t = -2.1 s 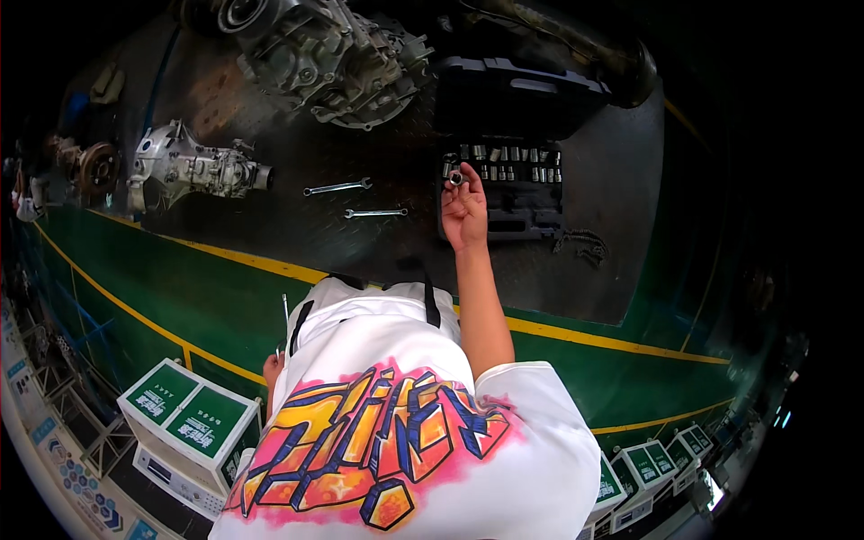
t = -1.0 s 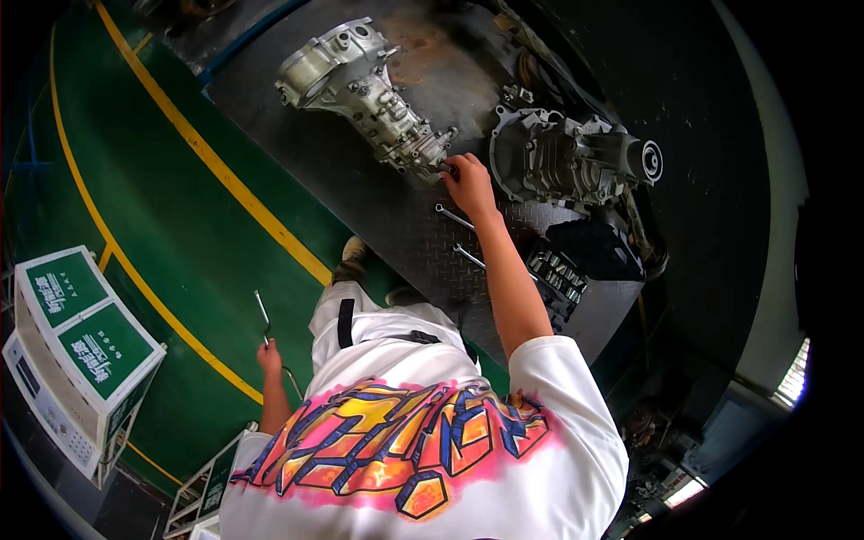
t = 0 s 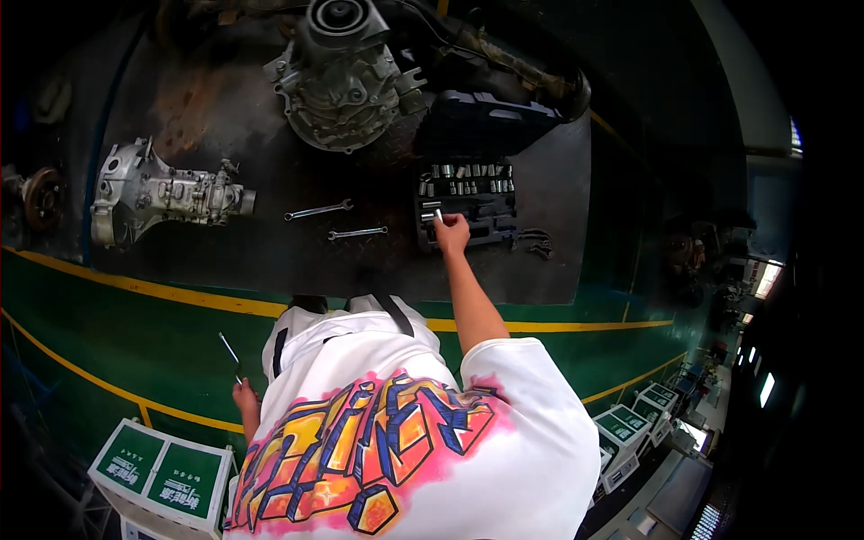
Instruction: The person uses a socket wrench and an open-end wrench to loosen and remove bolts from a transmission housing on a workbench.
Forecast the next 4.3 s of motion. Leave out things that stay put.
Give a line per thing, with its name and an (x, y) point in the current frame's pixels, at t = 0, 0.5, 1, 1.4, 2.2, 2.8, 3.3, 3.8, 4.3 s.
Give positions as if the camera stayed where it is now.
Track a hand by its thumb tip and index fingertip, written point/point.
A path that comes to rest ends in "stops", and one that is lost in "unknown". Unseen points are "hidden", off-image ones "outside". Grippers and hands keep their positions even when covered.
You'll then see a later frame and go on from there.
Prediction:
large chrome socket: (439, 215) (435, 185) hidden hidden hidden (497, 182) (501, 177) (503, 187) (498, 186)
bent chrome speed handle: (238, 367) (269, 374) hidden hidden hidden (264, 358) (262, 360) (266, 361) (269, 356)
left hand: (243, 372)/(247, 379) (264, 389)/(268, 398) (265, 397)/(269, 406) unknown
right hand: (433, 212)/(441, 215) (431, 185)/(440, 179) (428, 181)/(434, 178) (472, 172)/(476, 157) (496, 171)/(506, 162) (493, 173)/(499, 173) (499, 175)/(507, 174) (497, 182)/(509, 177) (492, 182)/(504, 176)

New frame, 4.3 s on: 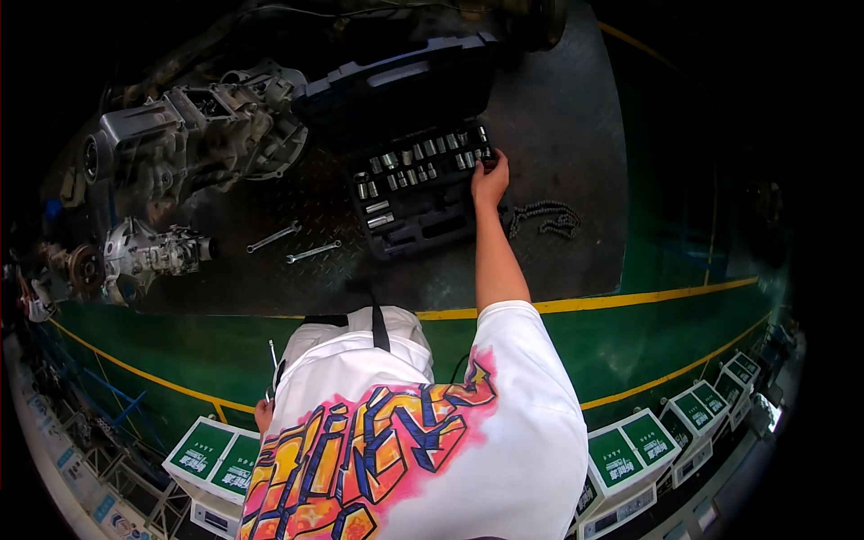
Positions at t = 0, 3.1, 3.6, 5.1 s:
large chrome socket: (489, 161) hidden hidden (353, 167)
bent chrome speed handle: (275, 367) (261, 272) (230, 280) (230, 280)
smaller combination wrench: (313, 251) (345, 266) (282, 300) hidden
left hand: (269, 394)/(270, 402) (251, 297)/(246, 291) (243, 295)/(239, 286) (319, 135)/(296, 133)
right hand: (479, 157)/(493, 146) (378, 281)/(385, 274) (302, 312)/(306, 310) (499, 202)/(510, 191)

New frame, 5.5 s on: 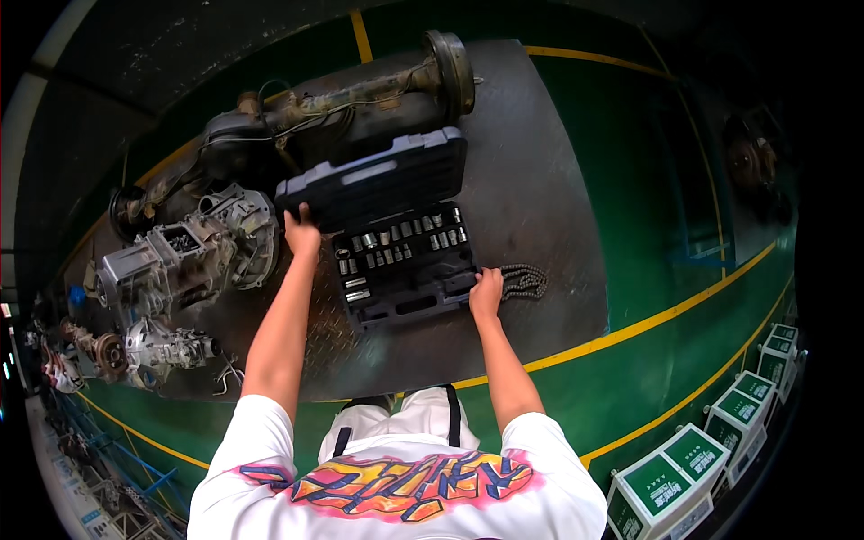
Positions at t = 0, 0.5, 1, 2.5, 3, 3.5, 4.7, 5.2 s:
bent chrome speed handle: (229, 371) (229, 371) (229, 371) (229, 371) (229, 371) (235, 372) (263, 382) (268, 364)
larger combination wrench: (229, 371) (229, 371) (229, 371) (229, 371) (229, 371) (232, 368) (246, 358) (246, 364)
black socket set case: (401, 246) (432, 185) (442, 184) stops
left hand: (300, 198)/(293, 200) (352, 114)/(343, 117) (350, 331)/(347, 314) (273, 414)/(276, 415) (254, 371)/(250, 371) (243, 377)/(240, 371) (243, 367)/(237, 360) (234, 379)/(232, 374)
right hand: (479, 270)/(481, 264) (506, 229)/(510, 217) (516, 248)/(517, 234) (341, 372)/(341, 370) (329, 390)/(330, 389) (287, 382)/(282, 372) (310, 392)/(323, 393) (304, 386)/(310, 376)

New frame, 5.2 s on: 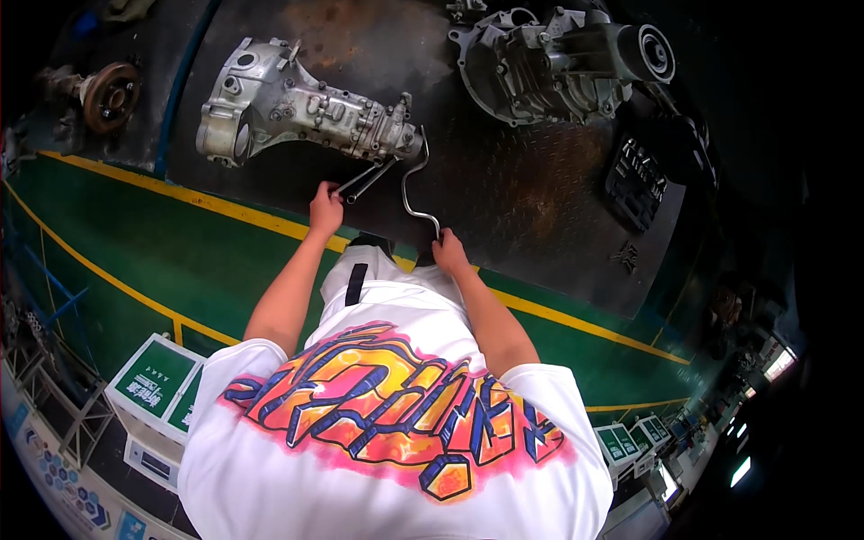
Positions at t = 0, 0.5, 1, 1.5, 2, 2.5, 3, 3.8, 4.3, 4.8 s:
larger combination wrench: (371, 180) (377, 183) (442, 221) (567, 271) (593, 319) (635, 256) (586, 164) (600, 157) (418, 226) (360, 182)
left hand: (338, 191)/(334, 183) (361, 202)/(352, 192) (426, 252)/(415, 235) (534, 340)/(541, 273) (600, 357)/(611, 333) (576, 284)/(580, 292) (586, 122)/(580, 127) (521, 149)/(521, 152) (383, 200)/(391, 206) (333, 184)/(324, 185)
right hand: (434, 236)/(440, 229) (437, 255)/(436, 247) (464, 197)/(442, 198) (608, 216)/(558, 192) (581, 262)/(511, 259) (684, 220)/(646, 173) (588, 194)/(573, 184) (579, 184)/(566, 177) (445, 227)/(440, 214) (489, 281)/(487, 274)

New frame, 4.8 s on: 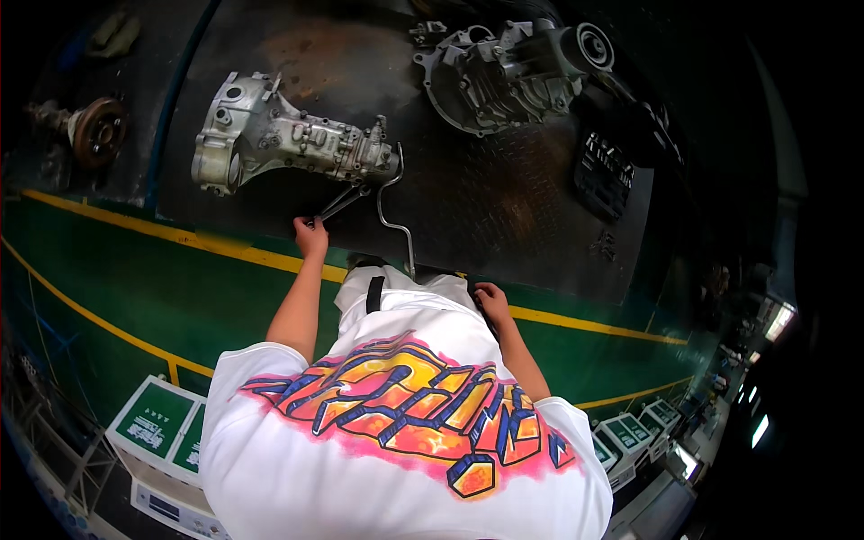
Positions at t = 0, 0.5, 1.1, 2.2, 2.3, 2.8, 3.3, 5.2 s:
larger combination wrench: (340, 207) (337, 203) (498, 254) (563, 255) (559, 244) (566, 236) stops
smaller combination wrench: (333, 202) (335, 197) (511, 253) (567, 245) (567, 232) (567, 213) stops
left hand: (315, 213)/(307, 214) (314, 214)/(311, 203) (475, 254)/(465, 262) (546, 252)/(544, 252) (545, 241)/(542, 237) (514, 267)/(511, 259) (466, 337)/(462, 330) (498, 316)/(493, 310)
right hand: (474, 286)/(471, 279) (480, 319)/(479, 315) (509, 282)/(499, 282) (547, 246)/(544, 246) (546, 238)/(543, 234) (586, 251)/(581, 248) (610, 178)/(613, 171) (611, 182)/(616, 174)

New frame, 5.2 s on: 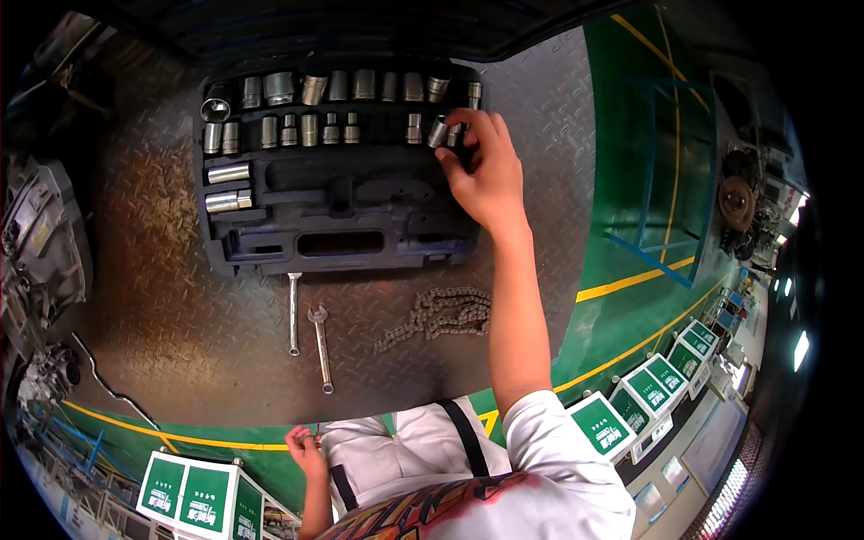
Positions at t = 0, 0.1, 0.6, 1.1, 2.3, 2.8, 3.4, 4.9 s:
small chrome socket: (437, 131) (442, 136) (466, 150) (482, 468) (60, 488) hidden (329, 338) (434, 148)
left hand: (308, 431)/(300, 424) (310, 430)/(303, 423) (317, 427)/(309, 420) (285, 422)/(275, 417) (217, 420)/(211, 415) (248, 428)/(247, 425) (189, 418)/(187, 413) (243, 482)/(240, 474)
right hand: (448, 152)/(454, 121) (441, 154)/(456, 124) (458, 149)/(469, 143) (440, 395)/(513, 360) (59, 455)/(41, 439) unknown

